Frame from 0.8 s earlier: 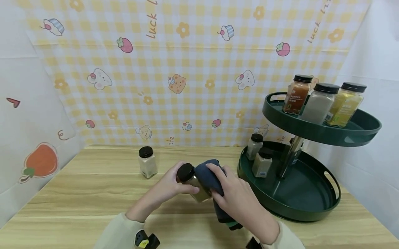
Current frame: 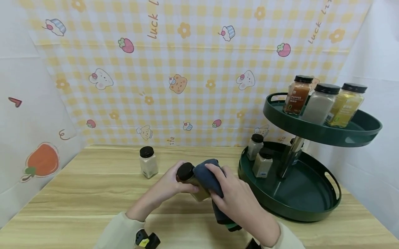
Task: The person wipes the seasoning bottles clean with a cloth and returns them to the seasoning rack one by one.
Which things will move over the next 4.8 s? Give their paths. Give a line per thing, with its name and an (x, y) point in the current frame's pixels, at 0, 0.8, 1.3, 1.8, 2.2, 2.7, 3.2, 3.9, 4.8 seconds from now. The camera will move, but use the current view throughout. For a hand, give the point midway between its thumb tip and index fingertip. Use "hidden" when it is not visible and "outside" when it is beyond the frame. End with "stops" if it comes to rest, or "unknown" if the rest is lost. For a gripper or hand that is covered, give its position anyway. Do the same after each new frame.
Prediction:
black-capped jar of olive-brown seasoning: (193, 182) (193, 181) (193, 179) (193, 182) (193, 180) (193, 181) (192, 177) (192, 179) (189, 172)
left hand: (195, 179) (194, 178) (193, 177) (194, 178) (193, 177) (194, 178) (192, 175) (193, 176) (189, 167)

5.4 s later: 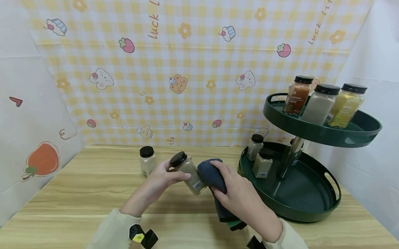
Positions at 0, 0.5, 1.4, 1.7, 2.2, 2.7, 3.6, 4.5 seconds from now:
black-capped jar of olive-brown seasoning: (189, 173) (196, 179) (195, 178) (197, 180) (197, 181) (197, 183) (194, 178) (195, 179)
left hand: (187, 167) (193, 173) (192, 172) (194, 174) (194, 175) (194, 177) (190, 172) (192, 173)

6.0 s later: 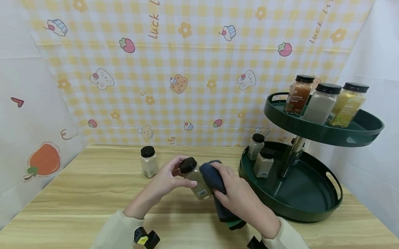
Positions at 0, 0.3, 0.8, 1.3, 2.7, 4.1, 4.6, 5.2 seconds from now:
black-capped jar of olive-brown seasoning: (196, 178) (197, 181) (194, 178) (196, 181) (192, 169) (190, 177) (190, 179) (192, 180)
dark blue and green cloth: (219, 190) (218, 190) (221, 193) (217, 190) (228, 191) (220, 194) stops
left hand: (193, 173) (195, 176) (192, 173) (195, 176) (183, 165) (190, 180) (193, 181) (196, 182)
right hand: (210, 178) (209, 179) (211, 180) (209, 178) (220, 173) (212, 177) stops

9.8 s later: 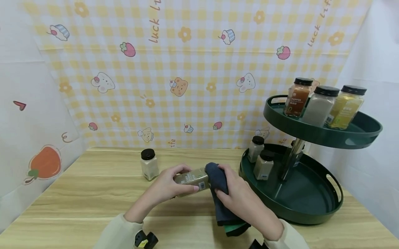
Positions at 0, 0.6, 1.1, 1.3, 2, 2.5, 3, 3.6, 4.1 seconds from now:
black-capped jar of olive-brown seasoning: (189, 181) (188, 179) (189, 182) (189, 182) (191, 180) (186, 173) stops
dark blue and green cloth: (221, 198) (218, 202) (219, 197) (219, 197) (222, 196) (224, 199) (217, 205) (222, 206) (222, 206)
left hand: (194, 181) (193, 179) (194, 182) (194, 182) (192, 181) (184, 170) (181, 169) (182, 169) (184, 170)
right hand: (214, 179) (210, 183) (214, 178) (214, 177) (215, 176) (217, 182) (207, 192) (221, 181) (250, 190)

